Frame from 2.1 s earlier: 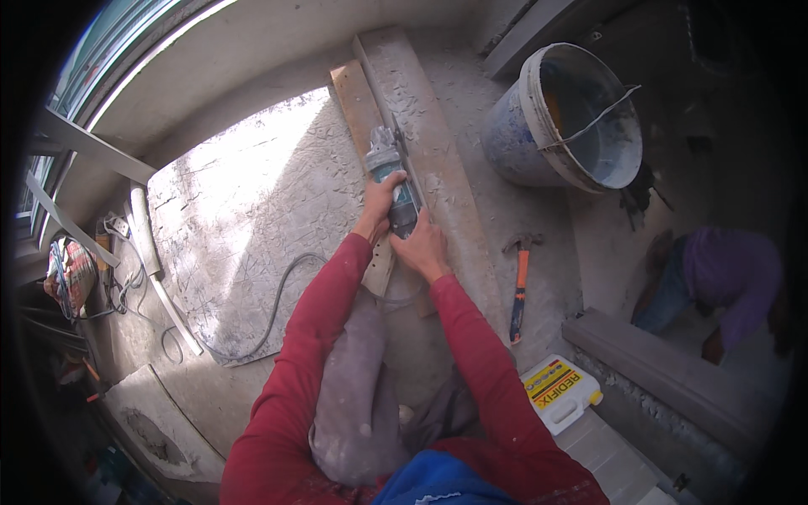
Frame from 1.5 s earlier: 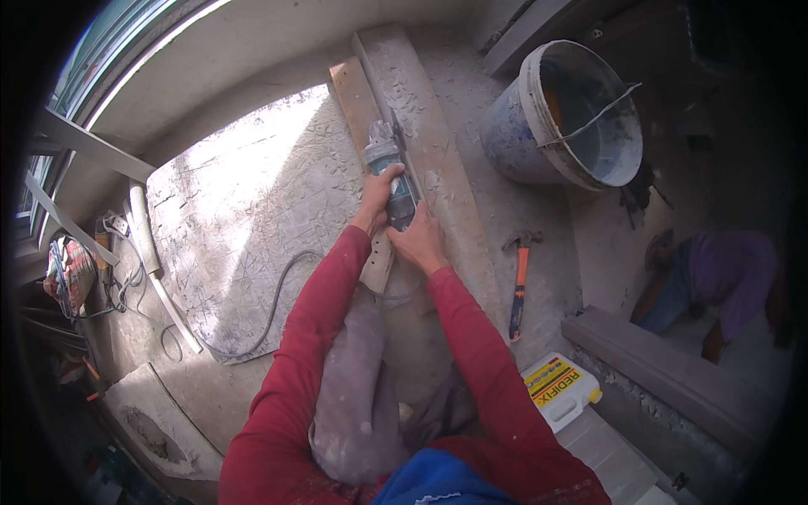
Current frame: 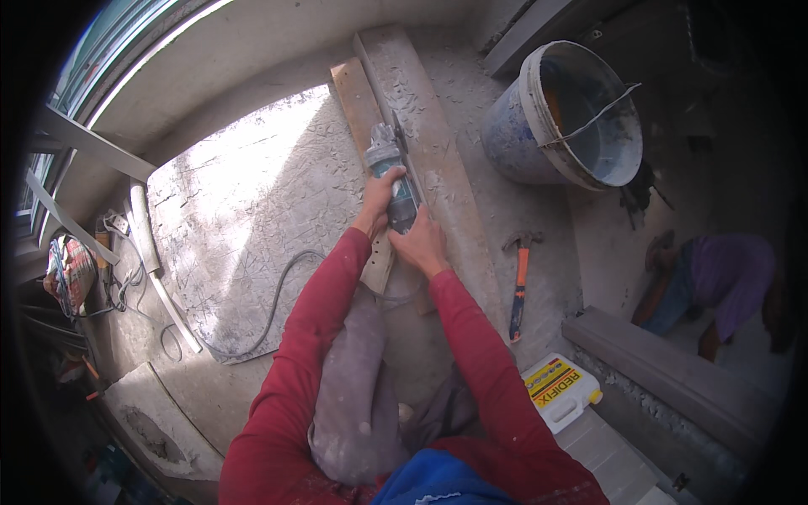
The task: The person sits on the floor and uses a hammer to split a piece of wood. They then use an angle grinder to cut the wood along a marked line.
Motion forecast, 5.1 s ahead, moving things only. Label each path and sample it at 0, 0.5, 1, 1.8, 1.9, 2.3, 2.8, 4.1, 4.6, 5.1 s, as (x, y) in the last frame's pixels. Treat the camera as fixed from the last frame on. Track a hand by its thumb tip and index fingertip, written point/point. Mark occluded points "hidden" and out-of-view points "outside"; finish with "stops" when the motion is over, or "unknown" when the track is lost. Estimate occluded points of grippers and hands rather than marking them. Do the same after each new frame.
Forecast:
teal and grey angle grinder: (393, 178) (394, 183) (394, 185) (394, 183) (393, 184) (392, 180) (393, 179) (393, 184) (392, 181) (351, 212)
left hand: (401, 170)/(403, 171) (403, 177)/(404, 175) (403, 180)/(407, 181) (404, 178)/(408, 178) (403, 177)/(407, 178) (401, 173)/(404, 176) (401, 172)/(405, 176) (402, 176)/(404, 175) (401, 175)/(401, 171) (343, 195)/(359, 194)
right hand: (394, 231)/(420, 214) (394, 236)/(420, 218) (396, 240)/(421, 218) (397, 238)/(422, 218) (397, 238)/(422, 218) (396, 235)/(421, 215) (395, 234)/(420, 214) (395, 238)/(420, 217) (392, 239)/(428, 199) (414, 280)/(430, 265)

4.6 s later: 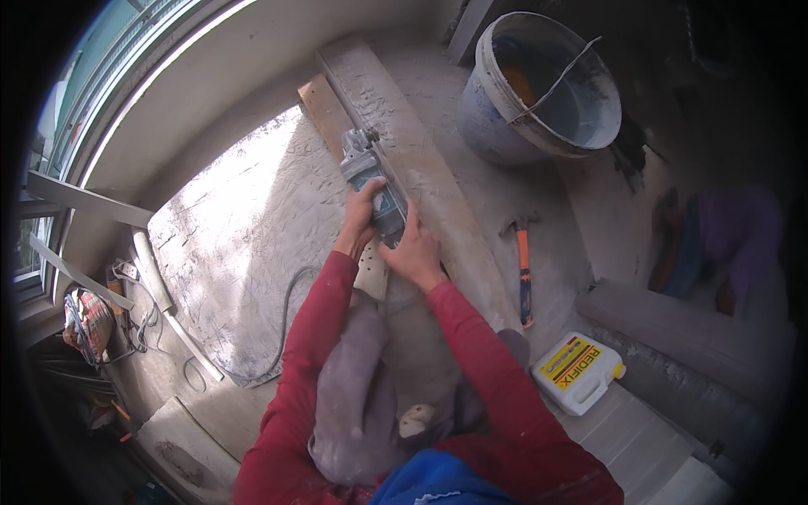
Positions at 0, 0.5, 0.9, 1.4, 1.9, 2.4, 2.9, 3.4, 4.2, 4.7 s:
teal and grey angle grinder: (374, 187) (336, 224) (304, 279) (342, 264) (378, 223) (386, 210) (382, 200) stops
left hand: (381, 179)/(382, 175) (325, 210)/(342, 206) (287, 260)/(304, 250) (334, 247)/(348, 242) (379, 210)/(387, 204) (394, 201)/(393, 195) (390, 191)/(389, 187) stops
right hand: (383, 243)/(413, 198) (414, 280)/(427, 262) (407, 284)/(409, 268) (405, 288)/(412, 270) (398, 283)/(422, 240) (402, 259)/(425, 230) (393, 251)/(416, 224) stops

